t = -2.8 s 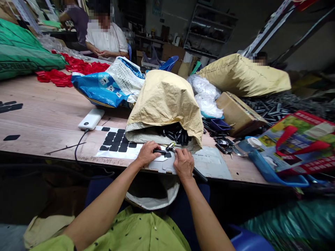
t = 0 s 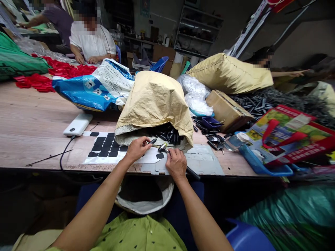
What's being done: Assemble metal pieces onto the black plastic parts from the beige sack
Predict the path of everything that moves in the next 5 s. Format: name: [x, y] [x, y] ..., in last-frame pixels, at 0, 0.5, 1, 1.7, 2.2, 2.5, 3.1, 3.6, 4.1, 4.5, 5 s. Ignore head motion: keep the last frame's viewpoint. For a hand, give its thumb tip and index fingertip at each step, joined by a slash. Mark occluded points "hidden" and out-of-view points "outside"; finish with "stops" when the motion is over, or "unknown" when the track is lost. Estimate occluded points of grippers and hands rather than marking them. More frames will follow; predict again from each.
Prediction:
small hammer with black handle: [165, 149] [165, 149] [165, 148] [156, 152] [166, 149] stops
black plastic part: [151, 142] [152, 152] [151, 152] [150, 152] [151, 153] [150, 152] [150, 153] [151, 151] [155, 158] [151, 190] hidden
left hand: [151, 144]/[150, 143] [153, 155]/[152, 151] [152, 155]/[153, 151] [152, 155]/[153, 151] [150, 155]/[151, 151] [149, 155]/[150, 151] [150, 155]/[150, 152] [152, 153]/[151, 151] [153, 159]/[153, 161] [149, 191]/[149, 190] [159, 170]/[160, 170]
right hand: [170, 154]/[169, 150] [170, 154]/[169, 150] [169, 154]/[166, 148] [161, 156]/[157, 150] [171, 154]/[169, 149] stops

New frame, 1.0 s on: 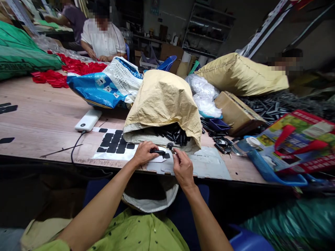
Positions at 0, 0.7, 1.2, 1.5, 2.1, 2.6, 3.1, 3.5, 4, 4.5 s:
small hammer with black handle: [172, 149] [163, 152] [172, 149] stops
black plastic part: [158, 151] [156, 151] [157, 152] [157, 152] [156, 152] [157, 151] [162, 158] [155, 189] hidden hidden
left hand: [158, 154]/[159, 150] [158, 154]/[159, 150] [156, 154]/[157, 150] [155, 154]/[156, 151] [156, 154]/[156, 151] [158, 153]/[157, 151] [160, 158]/[159, 160] [153, 190]/[153, 189] [165, 170]/[166, 170] [160, 132]/[159, 132]
right hand: [176, 155]/[173, 148] [168, 156]/[164, 150] [177, 154]/[175, 149] stops

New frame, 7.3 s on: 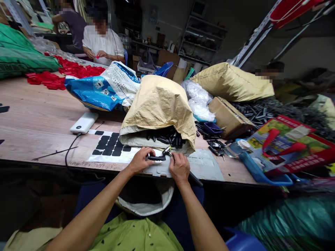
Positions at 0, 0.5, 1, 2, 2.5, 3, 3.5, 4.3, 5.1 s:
black plastic part: hidden hidden hidden [146, 143] [156, 155] [157, 155] [156, 155] [156, 157] [157, 193]
left hand: [154, 162]/[155, 157] [145, 190]/[145, 189] unknown
right hand: [174, 157]/[173, 153] [174, 158]/[173, 153] [174, 157]/[173, 153] [174, 157]/[173, 153] [175, 157]/[173, 153] [176, 156]/[173, 150] [167, 159]/[165, 153] [174, 156]/[172, 152] [173, 157]/[172, 152]

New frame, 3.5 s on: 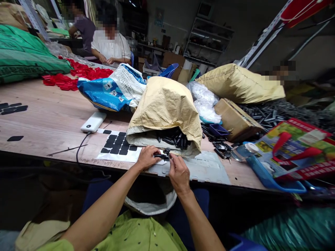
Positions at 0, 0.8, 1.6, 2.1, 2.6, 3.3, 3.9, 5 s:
black plastic part: [161, 156] [160, 157] [162, 194] hidden hidden hidden hidden hidden
black plastic part: hidden hidden hidden hidden [158, 141] [157, 156] stops
left hand: [160, 158]/[160, 155] [155, 159]/[157, 155] [161, 195]/[160, 191] [150, 188]/[148, 189] [162, 145]/[160, 145] [156, 157]/[157, 154] [157, 158]/[157, 154] [154, 158]/[156, 154]
right hand: [172, 160]/[169, 154] [178, 157]/[177, 153] [177, 158]/[176, 154] [177, 159]/[177, 154] [177, 158]/[177, 154] [177, 158]/[176, 154] [173, 160]/[170, 153] [176, 156]/[174, 152]

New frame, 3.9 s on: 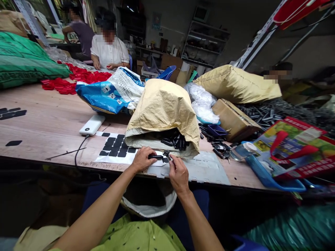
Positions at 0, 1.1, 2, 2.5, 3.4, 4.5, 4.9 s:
black plastic part: [155, 157] [155, 157] [155, 157] [159, 165] hidden hidden hidden
left hand: [156, 159]/[156, 156] [153, 159]/[155, 155] [155, 160]/[155, 156] [160, 165]/[159, 166] [163, 180]/[159, 183] [159, 160]/[158, 157] [158, 161]/[158, 157]

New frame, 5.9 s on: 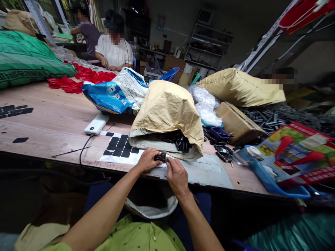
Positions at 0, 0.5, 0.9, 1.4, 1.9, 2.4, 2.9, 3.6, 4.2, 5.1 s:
small hammer with black handle: [165, 158] [174, 155] stops
black plastic part: [159, 158] [161, 160] [159, 160] [158, 160] [158, 161] [160, 158] [161, 159] [162, 159] [166, 193] hidden
left hand: [162, 162]/[160, 159] [160, 161]/[160, 158] [159, 162]/[159, 158] [159, 162]/[159, 159] [160, 163]/[159, 160] [160, 160]/[159, 159] [161, 160]/[160, 158] [162, 159]/[160, 160] [163, 191]/[165, 190] [167, 134]/[168, 131]
right hand: [170, 162]/[166, 157] [179, 160]/[177, 156] stops

